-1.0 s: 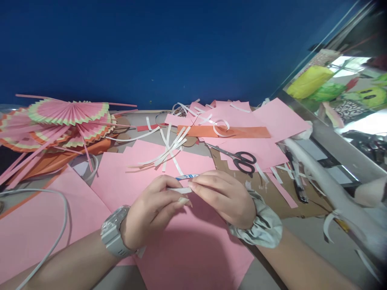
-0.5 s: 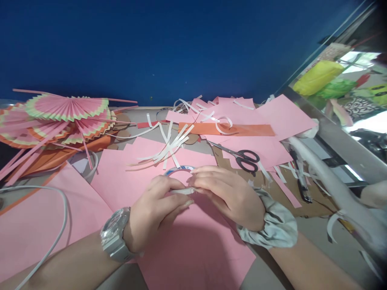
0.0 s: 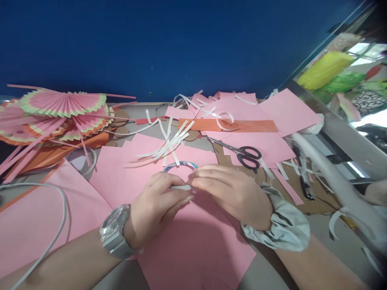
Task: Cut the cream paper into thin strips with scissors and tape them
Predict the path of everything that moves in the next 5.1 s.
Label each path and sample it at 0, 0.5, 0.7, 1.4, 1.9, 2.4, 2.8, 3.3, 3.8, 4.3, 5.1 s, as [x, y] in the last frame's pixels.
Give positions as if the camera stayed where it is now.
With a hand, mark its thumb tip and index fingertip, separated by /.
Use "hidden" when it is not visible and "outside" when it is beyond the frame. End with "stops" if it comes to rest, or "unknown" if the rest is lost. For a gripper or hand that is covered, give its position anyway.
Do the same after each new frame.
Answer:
white tape roll with blue-printed core: [180, 175] [181, 174] [182, 174] [182, 174] [181, 174] [177, 173] [167, 170] stops
left hand: [183, 197]/[193, 195] [184, 197]/[194, 195] [183, 196]/[195, 194] [183, 194]/[194, 192] [183, 195]/[194, 192] [181, 198]/[192, 192] [174, 196]/[185, 188] [175, 195]/[184, 189] [180, 191]/[184, 189] [176, 193]/[184, 188] [174, 193]/[184, 189]
right hand: [202, 184]/[192, 186] [204, 184]/[191, 184] [203, 185]/[192, 184] [206, 187]/[195, 189] [205, 186]/[196, 191] [205, 178]/[207, 185] [191, 184]/[193, 191] [196, 184]/[195, 192] [196, 182]/[198, 192] [197, 184]/[197, 191] [201, 169]/[213, 185]

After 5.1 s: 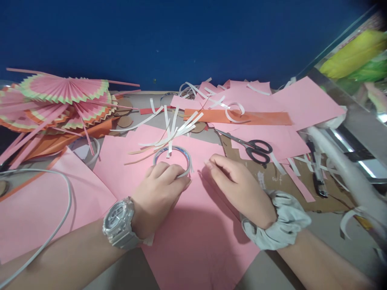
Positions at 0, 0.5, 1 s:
white tape roll with blue-printed core: [172, 163] [196, 168] [199, 173]
left hand: [178, 186]/[189, 181] [178, 196]/[200, 200] [177, 187]/[194, 193]
right hand: [209, 161]/[221, 178] [223, 150]/[224, 159] [228, 161]/[214, 166]

